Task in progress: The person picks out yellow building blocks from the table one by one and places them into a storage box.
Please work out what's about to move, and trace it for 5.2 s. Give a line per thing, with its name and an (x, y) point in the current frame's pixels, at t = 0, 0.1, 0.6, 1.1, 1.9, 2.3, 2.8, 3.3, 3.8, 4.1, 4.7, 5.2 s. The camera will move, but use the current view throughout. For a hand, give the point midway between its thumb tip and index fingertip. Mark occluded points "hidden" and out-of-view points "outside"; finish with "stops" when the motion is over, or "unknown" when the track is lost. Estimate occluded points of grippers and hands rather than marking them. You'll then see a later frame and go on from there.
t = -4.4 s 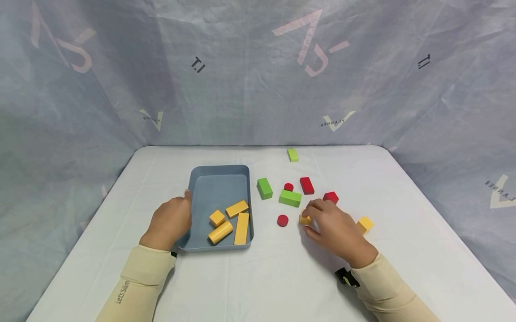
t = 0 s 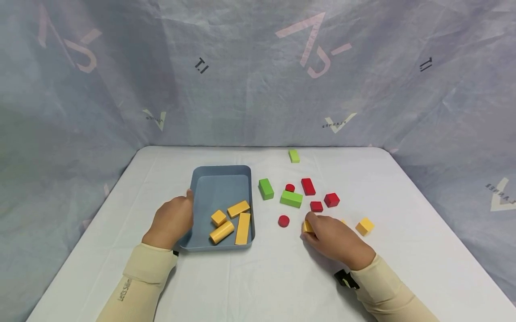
yellow cube block: (308, 227) (308, 227) (308, 226) (307, 228) (300, 229) (291, 227) (280, 223) (271, 219) (262, 216) (258, 217) stops
right hand: (306, 234) (307, 235) (309, 233) (309, 235) (301, 240) (292, 238) (279, 234) (271, 230) (263, 227) (260, 227) stops

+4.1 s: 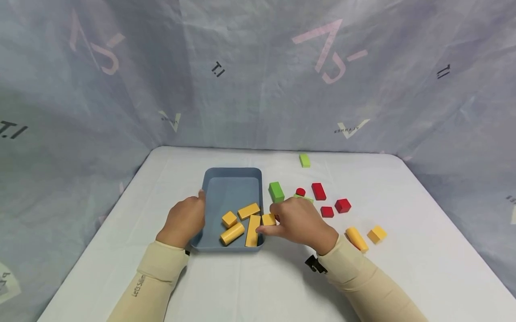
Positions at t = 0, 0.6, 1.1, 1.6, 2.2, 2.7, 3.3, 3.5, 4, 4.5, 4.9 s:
yellow cube block: (268, 220) (268, 220) (266, 217) (265, 217) (262, 215) (260, 218) (265, 196) (268, 186) stops
right hand: (271, 229) (270, 229) (268, 227) (266, 226) (264, 223) (262, 225) (266, 224) (268, 221) (280, 206) (277, 191) (274, 187)

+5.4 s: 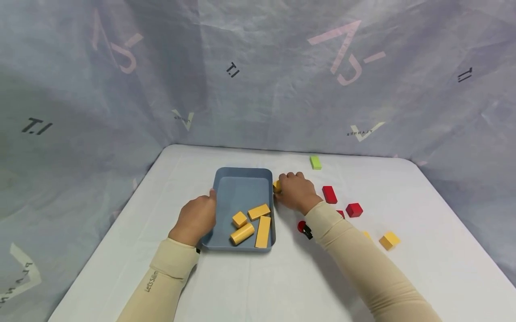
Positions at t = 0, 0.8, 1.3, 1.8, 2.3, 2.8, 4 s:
yellow cube block: (277, 187) (278, 185) (278, 180) (269, 180) (256, 186) (250, 193) (252, 197)
right hand: (280, 190) (282, 187) (280, 182) (271, 182) (259, 188) (252, 195) (260, 198)

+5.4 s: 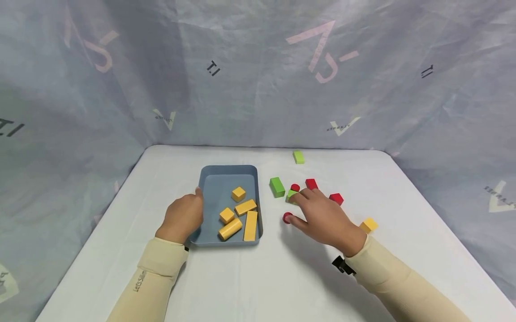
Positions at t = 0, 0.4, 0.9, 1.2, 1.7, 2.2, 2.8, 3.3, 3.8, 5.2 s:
yellow cylinder block: hidden hidden hidden hidden hidden hidden (358, 231) (360, 227) (360, 224) (336, 213)
right hand: (290, 214) (307, 220) (330, 228) (334, 231) (339, 233) (344, 233) (348, 233) (352, 228) (356, 226) (332, 218)

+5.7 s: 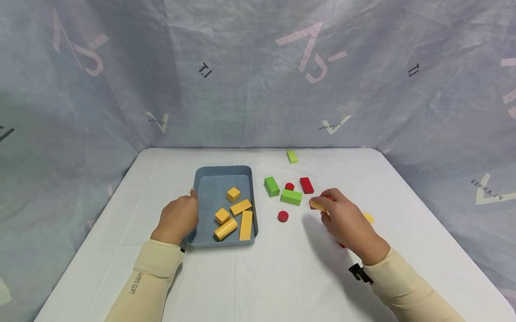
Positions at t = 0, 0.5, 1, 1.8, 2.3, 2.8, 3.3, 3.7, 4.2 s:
yellow cylinder block: (319, 207) (313, 207) (304, 208) (289, 211) (277, 209) (265, 218) (258, 221) (246, 230) (240, 234)
right hand: (317, 211) (312, 211) (304, 214) (288, 216) (276, 215) (267, 221) (258, 223) (251, 231) (245, 236)

